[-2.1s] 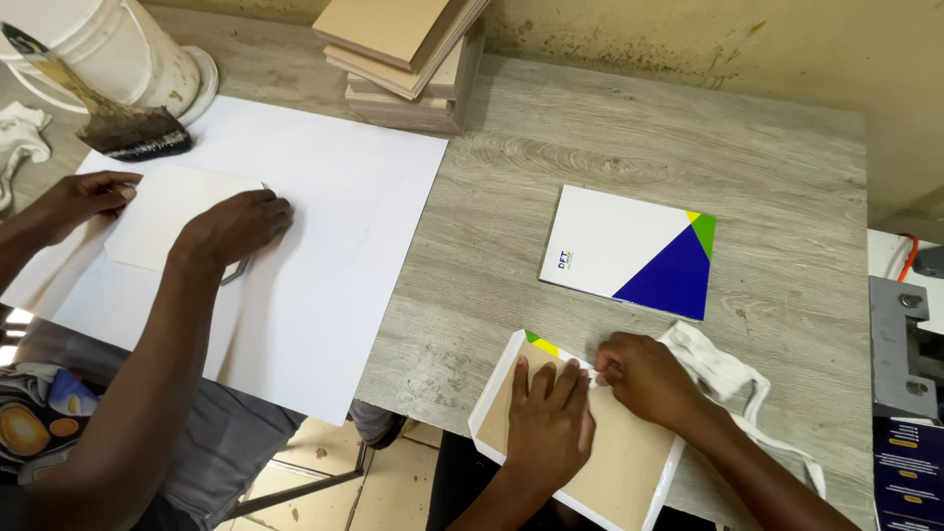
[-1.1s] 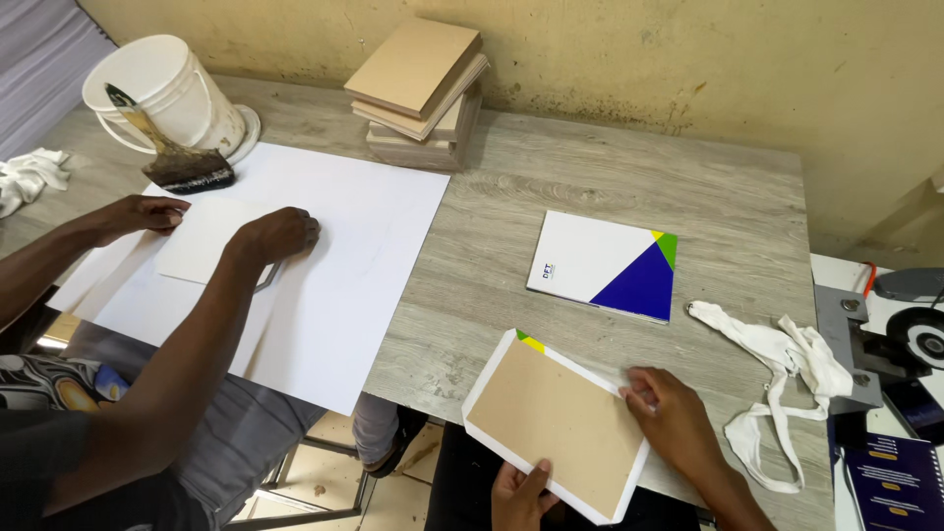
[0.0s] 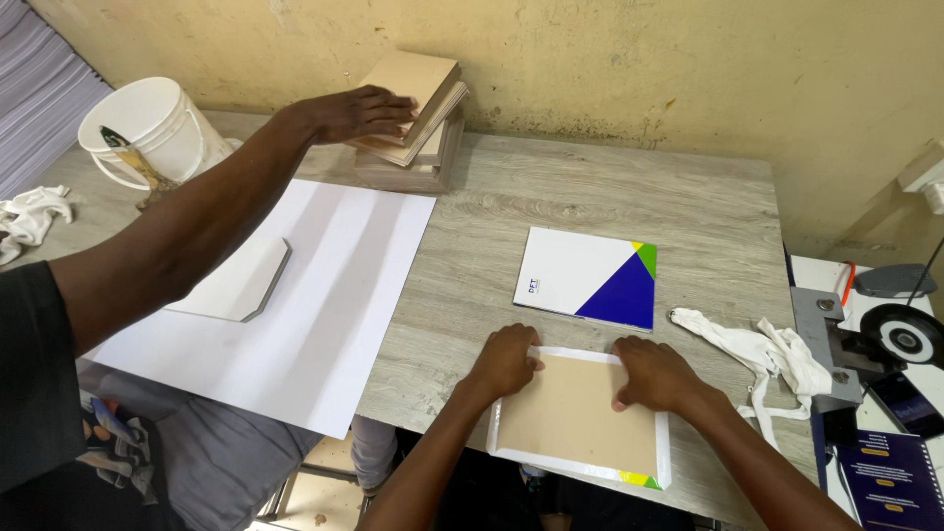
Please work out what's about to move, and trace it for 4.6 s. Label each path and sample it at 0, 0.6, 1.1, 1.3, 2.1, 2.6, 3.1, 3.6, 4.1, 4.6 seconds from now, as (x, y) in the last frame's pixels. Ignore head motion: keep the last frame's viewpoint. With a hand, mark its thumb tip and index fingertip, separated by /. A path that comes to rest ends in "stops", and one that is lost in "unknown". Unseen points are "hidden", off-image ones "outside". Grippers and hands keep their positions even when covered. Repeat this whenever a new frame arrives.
brown cardboard cover with folded printed paper edges: (578, 417) (573, 420) (573, 426) (573, 432) (578, 431) (576, 432) (580, 424) (575, 426) (576, 432) (577, 438)
white cloth rag: (767, 361) (767, 361) (725, 352) (710, 353) (714, 358) (704, 355) (654, 325) (647, 329) (672, 346) (768, 360)
left hand: (537, 362)/(537, 348) (599, 403)/(604, 371) (601, 425)/(615, 400) (600, 427)/(609, 407) (614, 422)/(596, 371) (608, 420)/(579, 366) (601, 415)/(564, 375) (591, 406)/(558, 384) (579, 398)/(549, 377) (545, 455)/(548, 481)
right hand: (620, 408)/(615, 357) (613, 417)/(629, 382) (649, 370)/(638, 373) (643, 409)/(641, 416) (647, 400)/(648, 414) (673, 422)/(671, 429) (586, 370)/(584, 376) (580, 369)/(576, 378) (641, 405)/(642, 415) (688, 359)/(689, 351)

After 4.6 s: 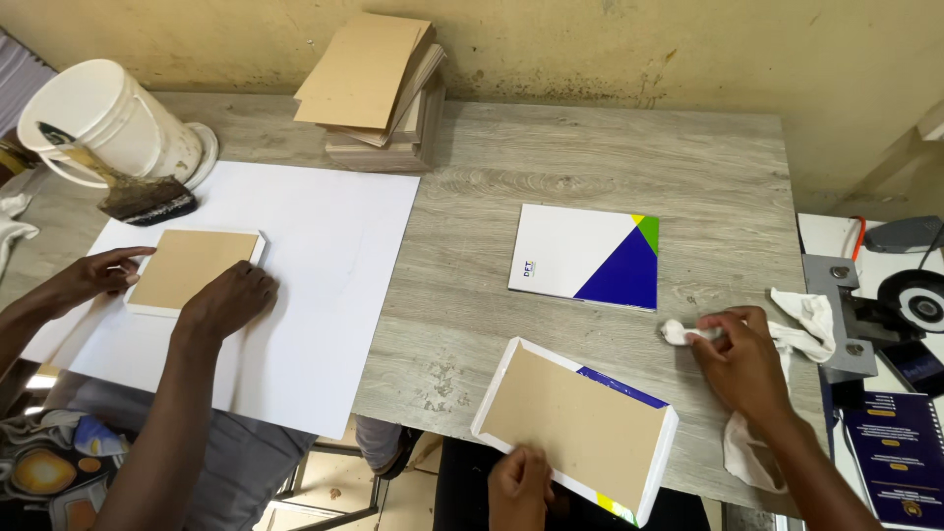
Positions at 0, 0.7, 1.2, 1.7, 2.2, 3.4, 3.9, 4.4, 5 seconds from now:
brown cardboard cover with folded printed paper edges: (575, 431) (612, 462) (647, 507) (647, 508) (637, 501) (600, 507) (585, 517) (535, 509) (536, 471)
left hand: (542, 449)/(546, 476) (460, 444)/(508, 419) (544, 433)/(547, 450) (539, 442)/(542, 440) (552, 447)/(548, 466) (552, 444)/(563, 450) (567, 466)/(583, 442) (554, 431)/(539, 460) (491, 386)/(499, 401)
right hand: (690, 342)/(690, 333) (556, 385)/(563, 406) (554, 449)/(565, 455) (551, 435)/(555, 446) (542, 454)/(595, 470) (562, 464)/(540, 422) (608, 447)/(607, 459) (572, 449)/(562, 436) (639, 399)/(615, 398)

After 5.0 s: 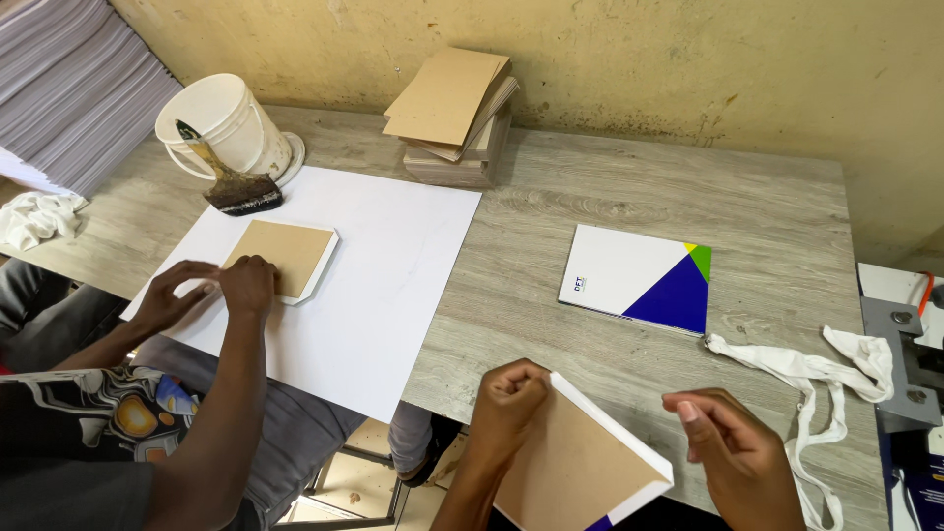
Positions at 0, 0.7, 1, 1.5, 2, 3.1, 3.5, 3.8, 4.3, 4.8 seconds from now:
brown cardboard cover with folded printed paper edges: (578, 465) (583, 458) (590, 428) (602, 425) (596, 442) (540, 430) stops
white cloth rag: (814, 376) (814, 376) (814, 376) (814, 376) (814, 376) (699, 359) (708, 369) (676, 348) (684, 357) (758, 362)
left hand: (540, 382)/(548, 395) (541, 375)/(524, 392) (560, 366)/(563, 342) (592, 381)/(574, 341) (603, 384)/(604, 344) (559, 416)/(587, 405) (558, 416)/(585, 404) (557, 416)/(586, 405) (557, 415)/(581, 410) (559, 413)/(574, 409)
right hand: (684, 407)/(659, 407) (652, 411)/(637, 403) (644, 360)/(638, 350) (641, 397)/(638, 356) (627, 406)/(620, 364) (593, 388)/(585, 388) (609, 408)/(607, 403) (575, 350)/(571, 353) (614, 420)/(590, 388) (664, 503)/(637, 464)

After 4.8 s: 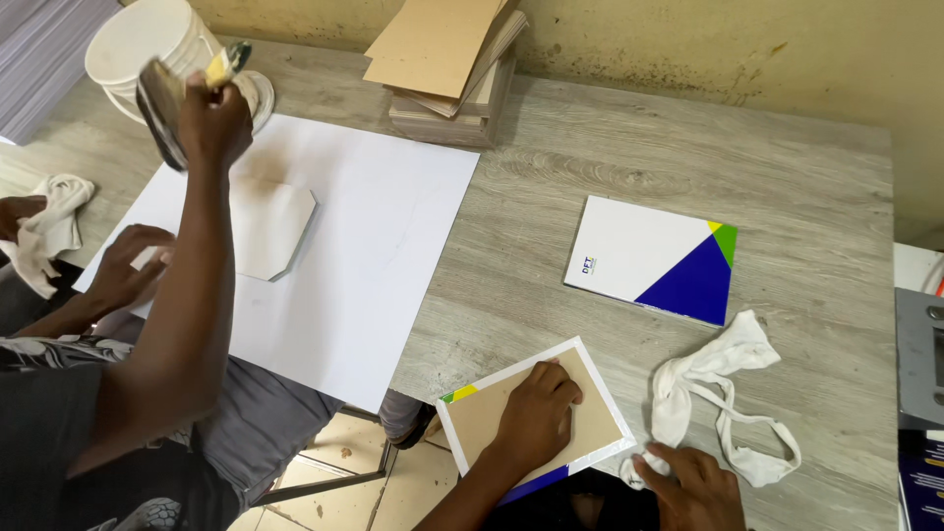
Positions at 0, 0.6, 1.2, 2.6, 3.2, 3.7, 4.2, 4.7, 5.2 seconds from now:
brown cardboard cover with folded printed paper edges: (535, 423) (538, 422) (622, 498) (642, 530) (613, 492) outside outside outside (601, 522)
left hand: (559, 406)/(575, 403) (448, 425)/(436, 416) (525, 439)/(530, 434) (567, 454)/(601, 447) (545, 460)/(564, 467) (622, 497)/(612, 492) (629, 512)/(636, 499) (606, 478)/(620, 492) (547, 436)/(531, 476)
right hand: (661, 494)/(637, 457) (692, 435)/(696, 417) (533, 442)/(532, 445) (627, 465)/(633, 489) (722, 444)/(673, 397) (628, 492)/(630, 500) (647, 503)/(653, 510) (621, 504)/(605, 483) (727, 463)/(694, 459)

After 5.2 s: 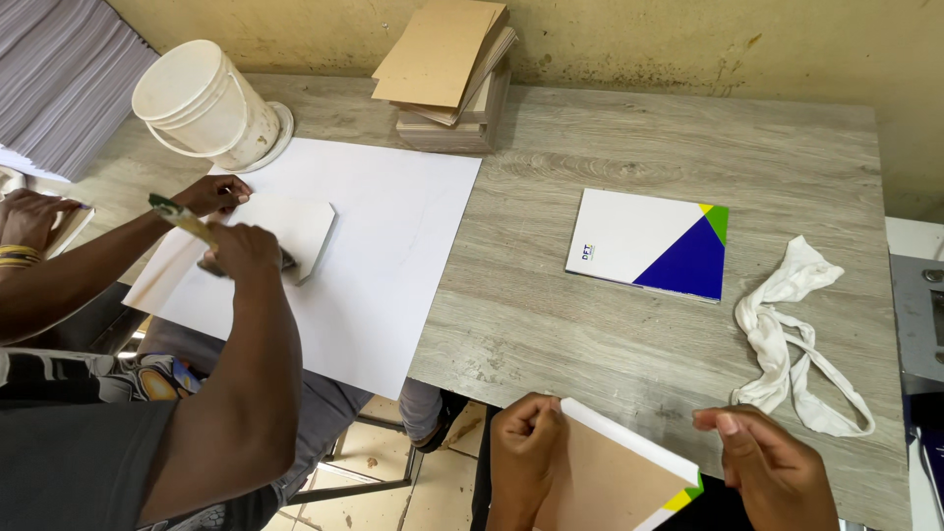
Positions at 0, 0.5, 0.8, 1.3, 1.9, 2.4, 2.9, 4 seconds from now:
brown cardboard cover with folded printed paper edges: (608, 479) (614, 488) (613, 493) (615, 401) (615, 414) (574, 415) (565, 416) (575, 418)
white cloth rag: (779, 332) (779, 332) (779, 332) (779, 332) (779, 332) (783, 332) (715, 316) (808, 353)
left hand: (554, 405)/(540, 442) (543, 413)/(539, 455) (562, 428)/(576, 444) (587, 350)/(581, 312) (612, 370)/(620, 328) (603, 396)/(627, 367) (581, 392)/(601, 377) (482, 412)/(475, 394)
right hand: (724, 420)/(695, 422) (685, 449)/(680, 480) (676, 445)/(656, 445) (669, 326)/(662, 319) (623, 373)/(636, 340) (753, 423)/(741, 397) (639, 388)/(624, 391) (803, 428)/(794, 415)

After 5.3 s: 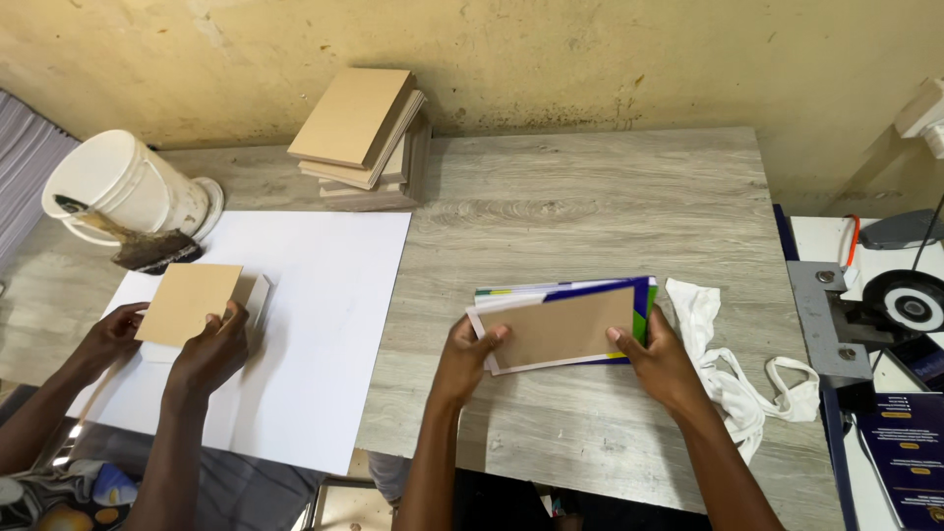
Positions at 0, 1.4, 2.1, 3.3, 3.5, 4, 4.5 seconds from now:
brown cardboard cover with folded printed paper edges: (561, 327) (545, 404) (549, 440) (587, 428) (584, 429) (569, 467) (529, 439)
stack of white, blue and green printed covers: (561, 295) (545, 375) (546, 386) hidden hidden (562, 390) hidden
left hand: (505, 325)/(506, 307) (452, 395)/(472, 381) (407, 431)/(480, 391) (498, 454)/(521, 461) (497, 468)/(518, 452) (477, 452)/(487, 471) (440, 451)/(472, 436)
right hand: (610, 329)/(629, 298) (631, 368)/(615, 359) (646, 368)/(636, 382) (659, 378)/(644, 383) (657, 381)/(637, 387) (643, 405)/(621, 413) (612, 454)/(594, 453)

